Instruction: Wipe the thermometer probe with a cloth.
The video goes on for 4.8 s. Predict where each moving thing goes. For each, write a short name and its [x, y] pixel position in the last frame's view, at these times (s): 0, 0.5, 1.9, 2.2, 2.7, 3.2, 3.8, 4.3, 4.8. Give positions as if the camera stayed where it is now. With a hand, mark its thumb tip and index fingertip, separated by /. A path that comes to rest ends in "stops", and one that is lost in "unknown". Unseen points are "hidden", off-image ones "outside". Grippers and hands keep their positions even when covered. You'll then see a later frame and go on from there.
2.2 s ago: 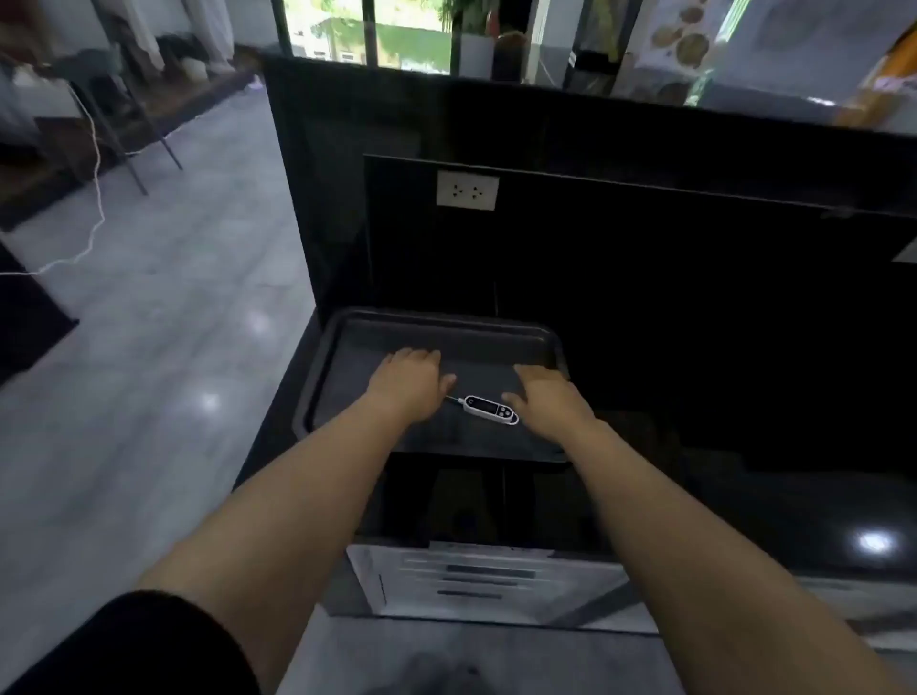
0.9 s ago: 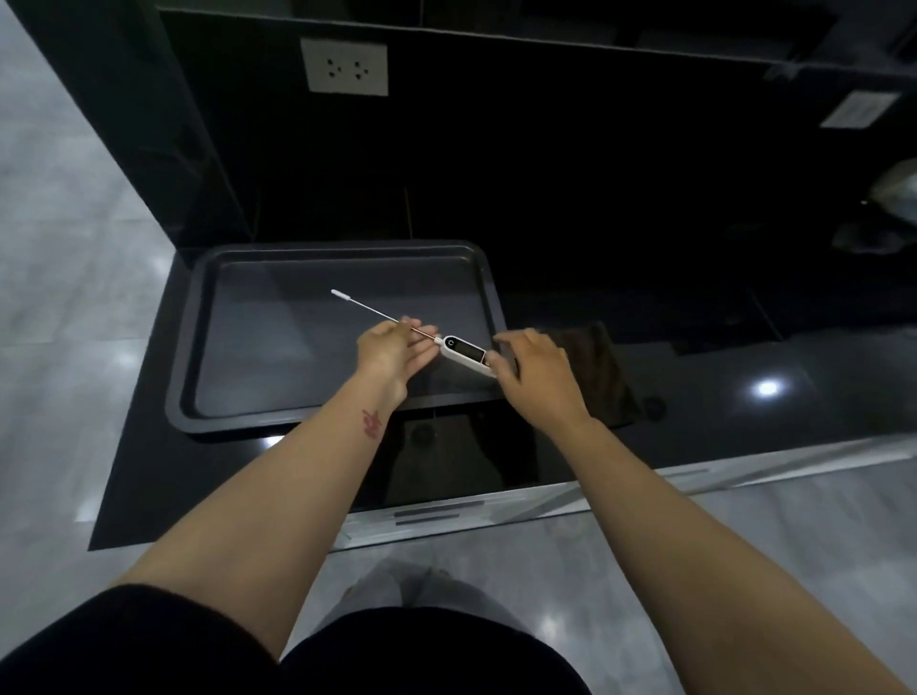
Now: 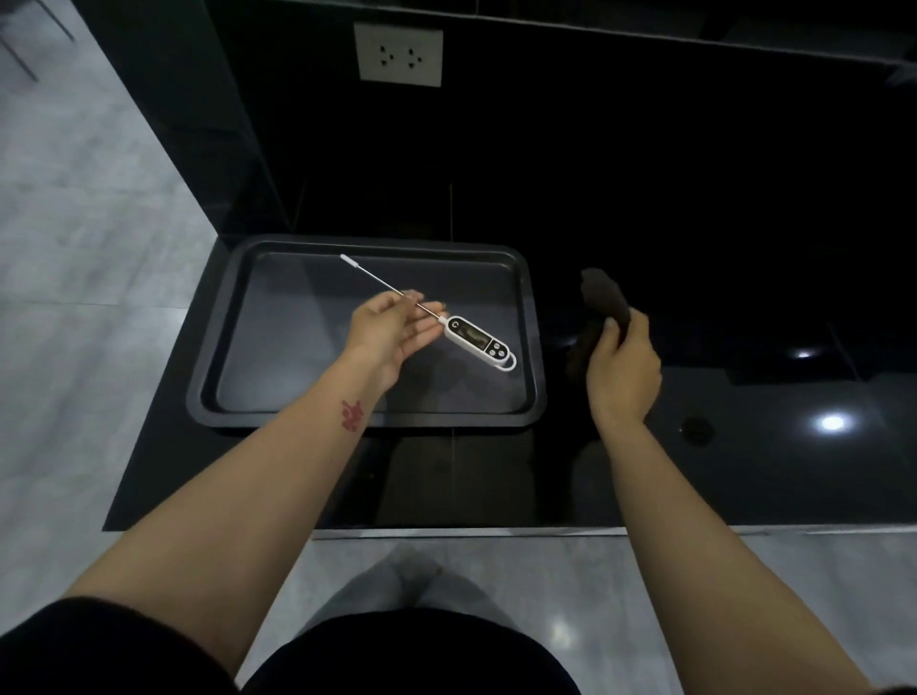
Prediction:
white digital probe thermometer: [468, 335] [450, 325] [432, 345] [438, 348] [433, 339] [430, 329] [426, 331] [425, 332] [421, 324]
dark brown cloth: [602, 312] [476, 358] [425, 384] [436, 389] [428, 382] [426, 367] [424, 367] [421, 384] [432, 374]
left hand: [416, 296]/[422, 301] [402, 279]/[408, 287] [395, 264]/[396, 279] [398, 263]/[398, 278] [398, 257]/[397, 273] [392, 250]/[399, 260] [380, 239]/[390, 248] [376, 235]/[388, 244] [373, 239]/[379, 244]
right hand: [618, 319]/[622, 311] [489, 317]/[471, 318] [440, 326]/[420, 349] [446, 334]/[430, 354] [442, 322]/[424, 343] [440, 302]/[440, 323] [452, 316]/[444, 343] [438, 319]/[414, 347] [444, 315]/[433, 330]

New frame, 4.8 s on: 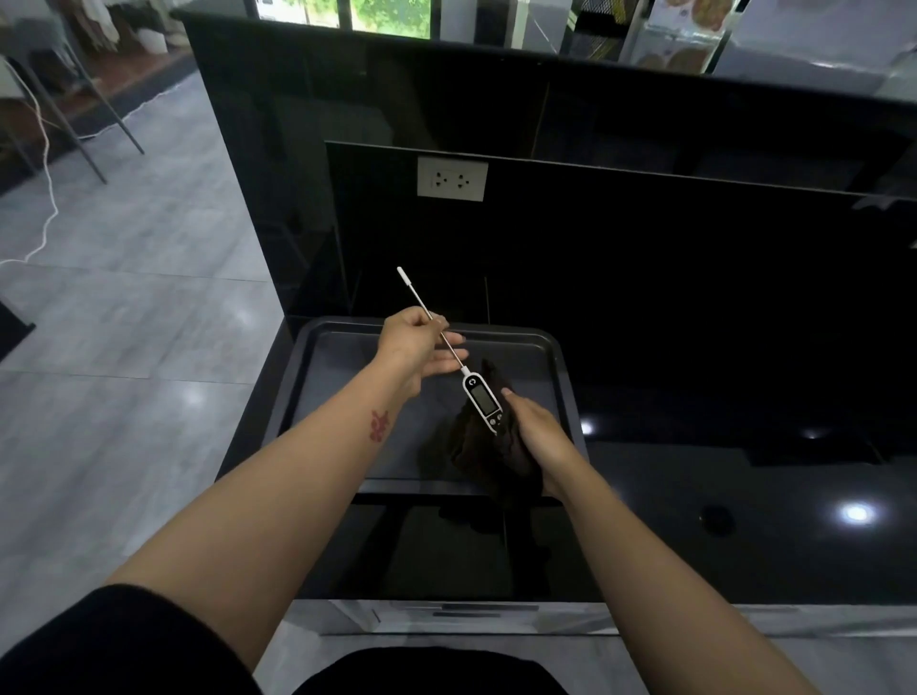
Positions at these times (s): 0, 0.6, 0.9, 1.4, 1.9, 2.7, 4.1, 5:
white digital probe thermometer: [481, 396] [486, 393] [487, 395] [486, 392] [499, 395] [486, 399] [463, 360] [503, 419]
dark brown cloth: [496, 441] [500, 435] [501, 440] [503, 433] [500, 445] [484, 437] [548, 409] [547, 339]
left hand: [441, 322]/[448, 326] [435, 326]/[444, 332] [431, 326]/[445, 333] [441, 314]/[448, 326] [459, 312]/[475, 321] [456, 325]/[471, 328] [467, 344]/[461, 343] [515, 413]/[513, 414]
right hand: [500, 388]/[486, 403] [514, 390]/[505, 412] [514, 389]/[503, 406] [513, 389]/[506, 408] [506, 386]/[484, 406] [496, 382]/[487, 395] [552, 394]/[544, 387] [526, 356]/[531, 339]

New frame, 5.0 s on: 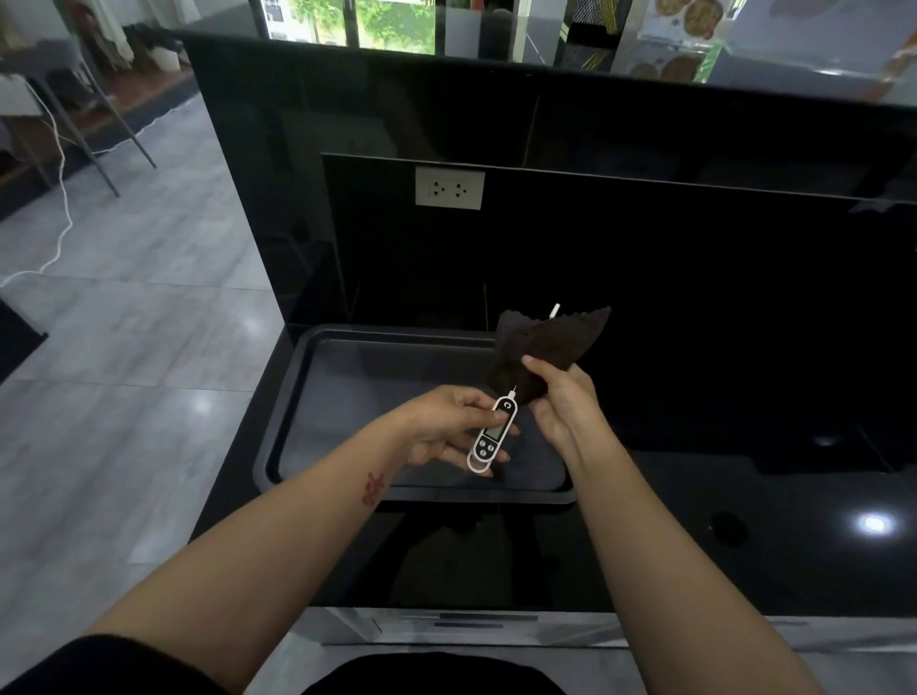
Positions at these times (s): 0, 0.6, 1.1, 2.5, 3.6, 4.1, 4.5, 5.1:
white digital probe thermometer: [497, 426] [482, 428] [470, 426] [414, 428] [487, 431] [492, 478] [478, 435] [459, 415]
dark brown cloth: [542, 345] [554, 347] [533, 358] [541, 347] [513, 355] [470, 384] [505, 395] [486, 418]
left hand: [508, 419]/[507, 420] [494, 418]/[492, 426] [480, 418]/[478, 427] [422, 426]/[430, 426] [438, 359]/[414, 369] [463, 340]/[457, 353] [407, 331]/[410, 332] [381, 323]/[385, 324]
right hand: [521, 362]/[525, 345] [532, 357]/[539, 346] [505, 373]/[516, 363] [535, 347]/[528, 343] [501, 361]/[501, 351] [465, 399]/[461, 386] [492, 408]/[483, 397] [477, 417]/[471, 418]

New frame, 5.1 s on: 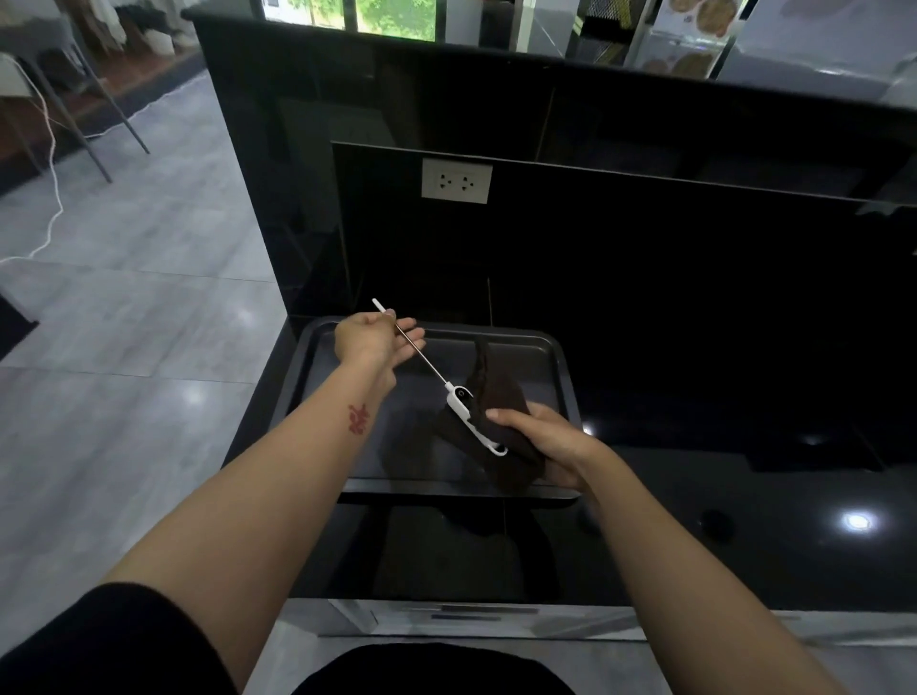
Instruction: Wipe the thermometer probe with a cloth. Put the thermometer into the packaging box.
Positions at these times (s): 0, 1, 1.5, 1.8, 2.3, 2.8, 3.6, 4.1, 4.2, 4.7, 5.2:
white digital probe thermometer: [467, 410] [526, 424] [530, 434] [525, 429] [509, 423] [494, 436] stops
dark brown cloth: [494, 413] [610, 419] [608, 437] [615, 444] [628, 456] stops
left hand: [389, 315]/[392, 317] [483, 364]/[488, 363] [488, 374]/[493, 374] [476, 375]/[482, 374] [451, 387]/[457, 400] [478, 459]/[467, 419] [483, 481]/[463, 436] [462, 595]/[435, 538] [454, 641]/[427, 579] [440, 638]/[433, 638] [429, 601]/[458, 596]
right hand: [486, 412]/[479, 413] [626, 397]/[625, 413] [611, 438]/[619, 409] [602, 423]/[607, 397] [511, 438]/[518, 419] [502, 448]/[502, 419] [532, 468]/[537, 431] [577, 551]/[588, 511] [589, 565]/[601, 522] [599, 568]/[609, 524] [603, 562]/[610, 523]

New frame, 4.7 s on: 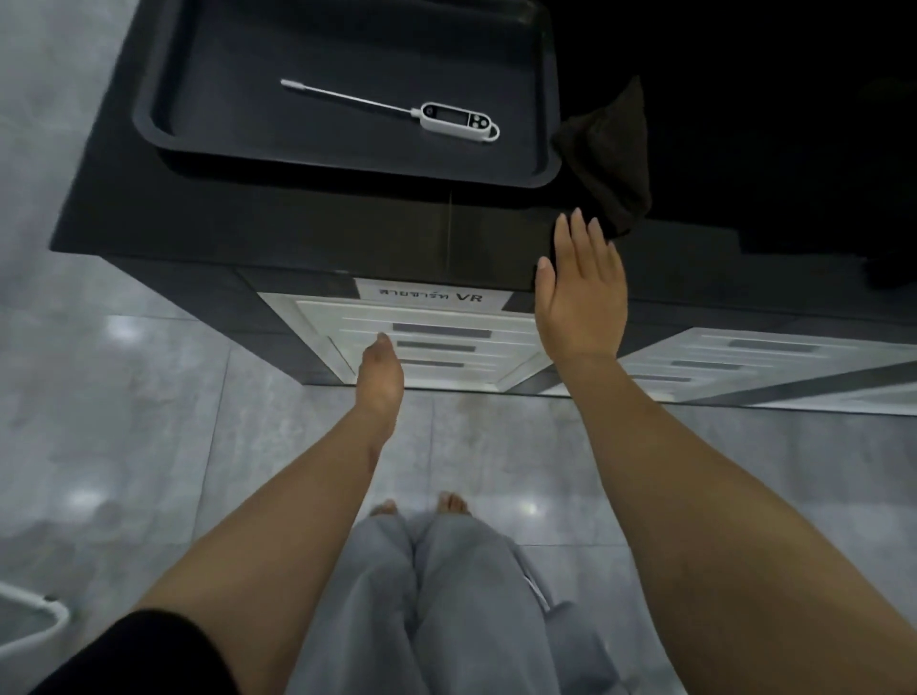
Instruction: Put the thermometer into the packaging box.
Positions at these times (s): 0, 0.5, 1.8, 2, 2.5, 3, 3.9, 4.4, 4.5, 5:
white drawer: [437, 330] [436, 330] [441, 401] stops
white cardboard packaging card: hidden hidden [451, 388] [451, 388] [442, 381] [445, 377] [472, 129] [438, 112] [432, 110] [428, 156]
clear plastic blister cover: hidden hidden hidden hidden [435, 379] [441, 373] [468, 121] [432, 53] [434, 30] [415, 6]
left hand: [383, 335]/[382, 344] [379, 316]/[413, 321] [377, 364]/[342, 352] [429, 354]/[407, 334] [411, 385]/[409, 360] [421, 358]/[425, 358] [374, 103]/[322, 101] [417, 116]/[419, 134] [413, 116]/[423, 135] [386, 120]/[403, 162]
right hand: [550, 259]/[571, 220] [556, 256]/[573, 220] [551, 258]/[572, 216] [553, 258]/[574, 218] [559, 259]/[573, 222] [553, 261]/[568, 229] [514, 107]/[542, 165] [483, 71]/[502, 101] [495, 50]/[512, 78] [484, 12]/[505, 39]

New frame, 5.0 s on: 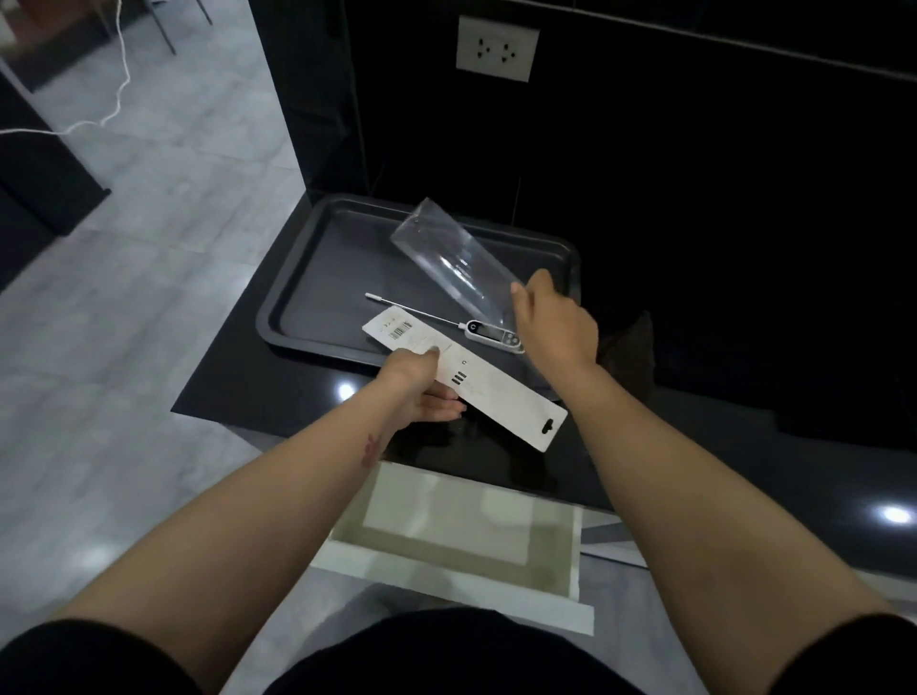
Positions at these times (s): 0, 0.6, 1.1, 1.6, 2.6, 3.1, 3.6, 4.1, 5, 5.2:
white digital probe thermometer: [487, 334] [486, 331] [506, 264] [471, 304] [445, 322] [366, 323] [397, 310] [417, 308] [406, 303] [420, 310]
white cardboard packaging card: [464, 375] [465, 371] [465, 371] [465, 371] [465, 371] [456, 373] [507, 360] [542, 380] [545, 373] [536, 371]
clear plastic blister cover: [470, 272] [423, 332] [411, 304] [406, 301] [393, 294] [339, 299] [361, 286] [371, 285] [362, 283] [371, 289]
left hand: [436, 346]/[445, 375] [415, 317]/[428, 318] [400, 282]/[416, 284] [374, 270]/[411, 277] [405, 277]/[411, 285] [338, 277]/[348, 286] [355, 267]/[369, 284] [373, 271]/[388, 282] [363, 268]/[378, 282] [381, 279]/[404, 296]
right hand: [520, 283]/[536, 294] [489, 341]/[498, 321] [511, 278]/[517, 280] [485, 290]/[489, 323] [518, 286]/[532, 295] [423, 355]/[454, 337] [514, 324]/[508, 322] [475, 333]/[514, 348] [474, 322]/[515, 334] [465, 318]/[510, 324]

